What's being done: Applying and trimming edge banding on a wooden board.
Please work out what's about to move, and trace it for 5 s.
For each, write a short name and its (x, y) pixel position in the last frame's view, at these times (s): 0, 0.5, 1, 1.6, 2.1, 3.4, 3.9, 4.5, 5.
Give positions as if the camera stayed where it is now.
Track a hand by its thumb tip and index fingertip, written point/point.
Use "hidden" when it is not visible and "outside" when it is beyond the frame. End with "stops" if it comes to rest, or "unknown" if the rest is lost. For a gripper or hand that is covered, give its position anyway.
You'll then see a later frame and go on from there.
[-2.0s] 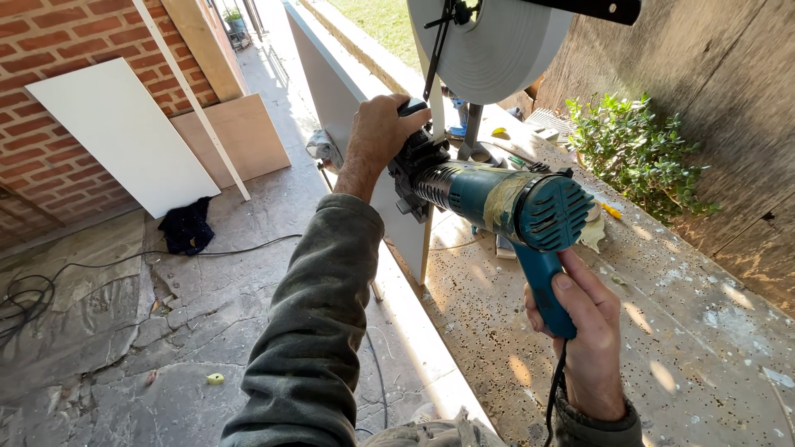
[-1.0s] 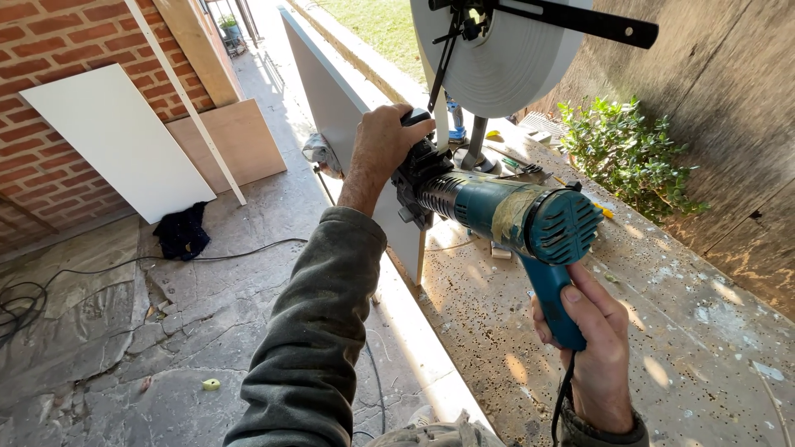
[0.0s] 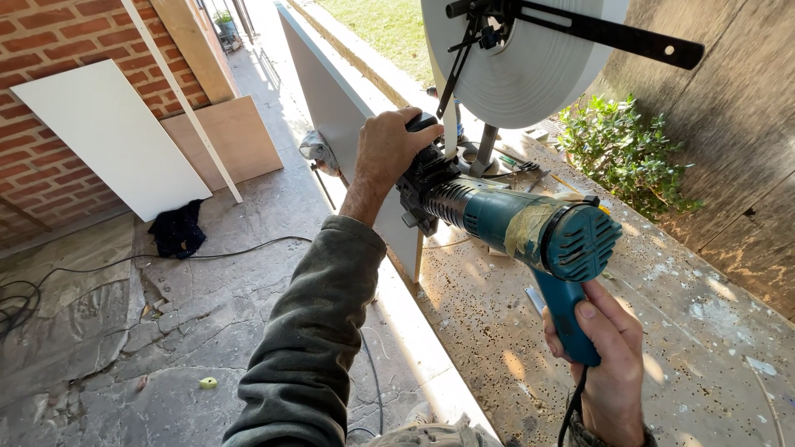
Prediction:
teal hot-air edge bander with white tape roll: (462, 201) (475, 224) (557, 333) (594, 393) (593, 350) (621, 339) (628, 351) stops
left hand: (440, 130)/(422, 120) (453, 155)/(439, 149) (525, 255)/(510, 235) (587, 328)/(578, 308) (574, 316)/(573, 295) (531, 319)/(530, 309) (529, 240)/(525, 228) (492, 175)/(487, 167) (453, 124)/(442, 128)
right hand: (585, 305)/(567, 268) (612, 336)/(587, 302) outside/(678, 439) outside (586, 428)/(602, 424) (601, 407)/(616, 412) outside (474, 363)/(478, 365) (419, 165)/(428, 150)

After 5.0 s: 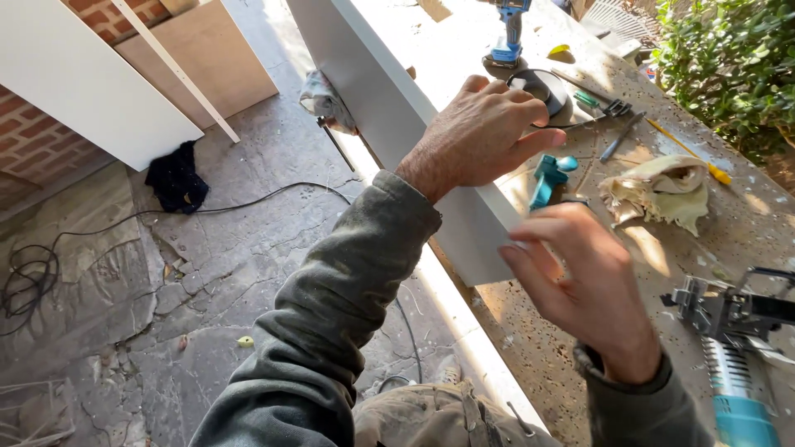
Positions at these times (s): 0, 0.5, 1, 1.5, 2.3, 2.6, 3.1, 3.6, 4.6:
teal edge banding end trimmer: (548, 179) (548, 179) (548, 179) (548, 179) (548, 179) (548, 179) (548, 179) (548, 179) (555, 197)
left hand: (560, 144)/(533, 137) (480, 45)/(459, 49) (502, 72)/(484, 81) outside outside outside (454, 14)/(448, 20) (551, 130)/(529, 119) (600, 200)/(576, 167)
right hand: (522, 243)/(539, 223) (424, 226)/(403, 178) (443, 254)/(415, 212) (436, 204)/(402, 163) (318, 71)/(302, 37) (325, 90)/(306, 55) (396, 191)/(362, 157) (485, 321)/(433, 278) (583, 180)/(578, 175)

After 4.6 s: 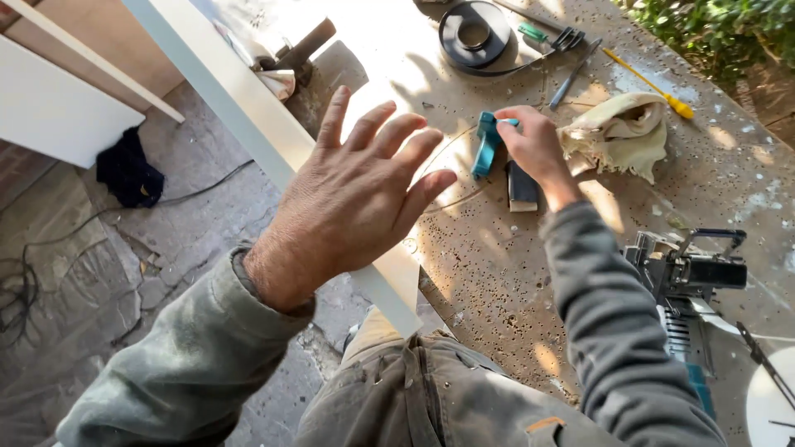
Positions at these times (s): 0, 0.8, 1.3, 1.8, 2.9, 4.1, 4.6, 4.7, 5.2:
teal edge banding end trimmer: (488, 140) (485, 102) (481, 127) (421, 249) (380, 304) (438, 292) (454, 235) (484, 200) (196, 109)
left hand: (443, 178)/(428, 130) (459, 165)/(445, 120) (451, 208)/(440, 106) (391, 242)/(415, 193) (367, 307)/(396, 225) (354, 322)/(441, 202) (261, 170)/(390, 30) (258, 170)/(387, 44) (219, 128)/(305, 82)
right hand: (505, 121)/(502, 114) (488, 98)/(507, 84) (497, 104)/(554, 93) (464, 182)/(487, 171) (445, 248)/(454, 251) (494, 269)/(504, 259) (513, 247)/(584, 217) (547, 226)/(612, 189) (289, 129)/outside

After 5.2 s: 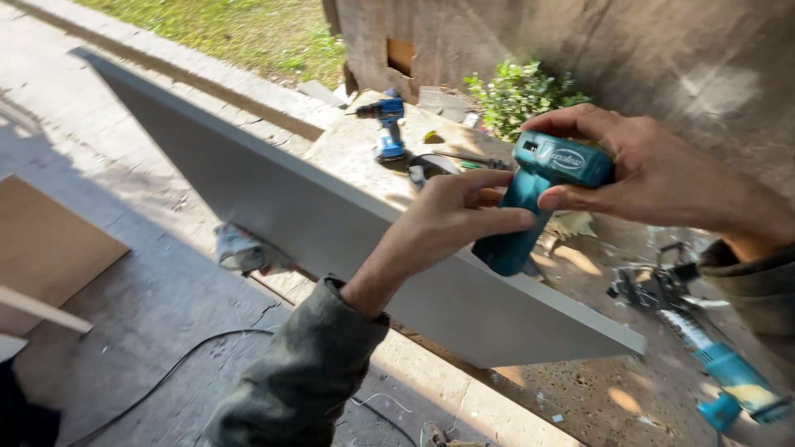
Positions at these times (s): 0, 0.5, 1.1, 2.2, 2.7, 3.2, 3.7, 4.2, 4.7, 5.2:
teal edge banding end trimmer: (534, 192) (85, 150) outside outside outside outside outside outside (141, 165) outside
left hand: (516, 209)/(519, 179) (269, 183)/(271, 158) (187, 151)/(193, 131) (130, 97)/(167, 104) (130, 20)/(195, 62) (137, 38)/(183, 57) (134, 39)/(195, 56) (131, 62)/(195, 86) (89, 96)/(104, 66) (311, 228)/(314, 163)
right hand: (547, 201)/(536, 123) (301, 190)/(315, 128) (194, 150)/(173, 105) (157, 111)/(138, 62) (187, 133)/(208, 96) (186, 135)/(203, 97) (182, 134)/(197, 98) (193, 140)/(201, 105) (288, 258)/(327, 242) outside

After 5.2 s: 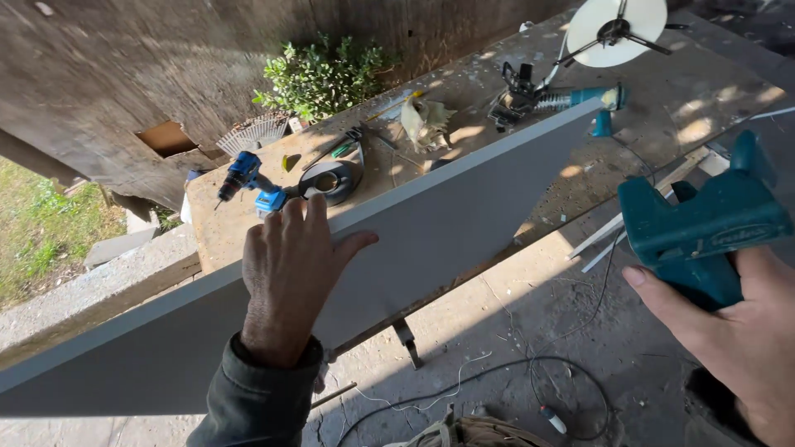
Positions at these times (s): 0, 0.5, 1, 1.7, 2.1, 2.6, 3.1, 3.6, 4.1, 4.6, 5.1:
teal edge banding end trimmer: (698, 230) outside (602, 97) (503, 106) (510, 119) stops
gray utility knife: hidden (539, 131) (539, 131) (539, 131) (513, 142) (536, 61) outside outside outside outside outside
left hand: (378, 242)/(318, 203) (528, 177)/(481, 119) (595, 134)/(544, 83) (625, 77)/(565, 67) (644, 71)/(559, 38) (651, 51)/(558, 23) (615, 66)/(563, 37) (590, 103)/(544, 89) (574, 105)/(531, 95) (574, 106)/(532, 100) (582, 106)/(527, 88)
right hand: (636, 278)/(668, 248) (719, 258)/(760, 225) (577, 184)/(582, 167) (486, 170)/(479, 155) (518, 159)/(516, 149) (528, 104)/(515, 98) (577, 38)/(553, 53) (598, 61)/(580, 57) (600, 67)/(583, 58) (600, 69)/(581, 55) (584, 80)/(565, 66)

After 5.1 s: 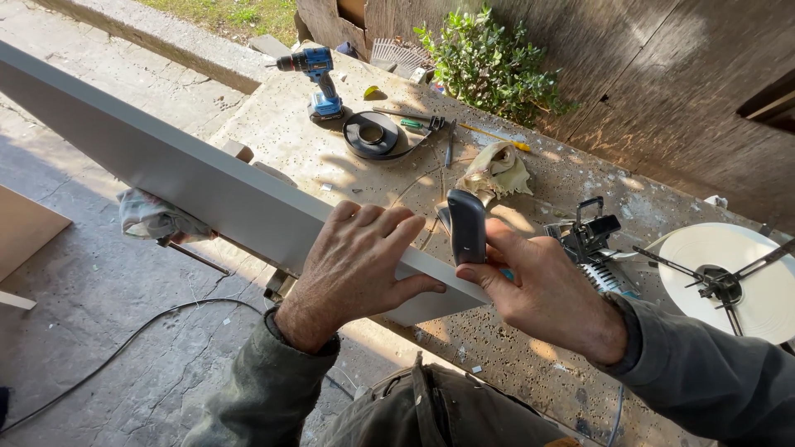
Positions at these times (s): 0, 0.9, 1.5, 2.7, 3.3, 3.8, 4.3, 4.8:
gray utility knife: (467, 227) (544, 196) (480, 238) (609, 277) (635, 207) (515, 232) (480, 241) (365, 237)
left hand: (440, 294)/(416, 222) (436, 299)/(446, 271) (416, 287)/(397, 250) (421, 280)/(409, 247) (477, 323)/(500, 248) (388, 275)/(379, 192) (378, 272)/(360, 196) (375, 278)/(359, 205)
right hand: (464, 277)/(467, 245) (494, 234)/(482, 227) (445, 263)/(438, 241) (531, 287)/(531, 270) (564, 224)/(557, 217) (479, 275)/(470, 248) (487, 291)/(476, 265) (447, 278)/(445, 262)

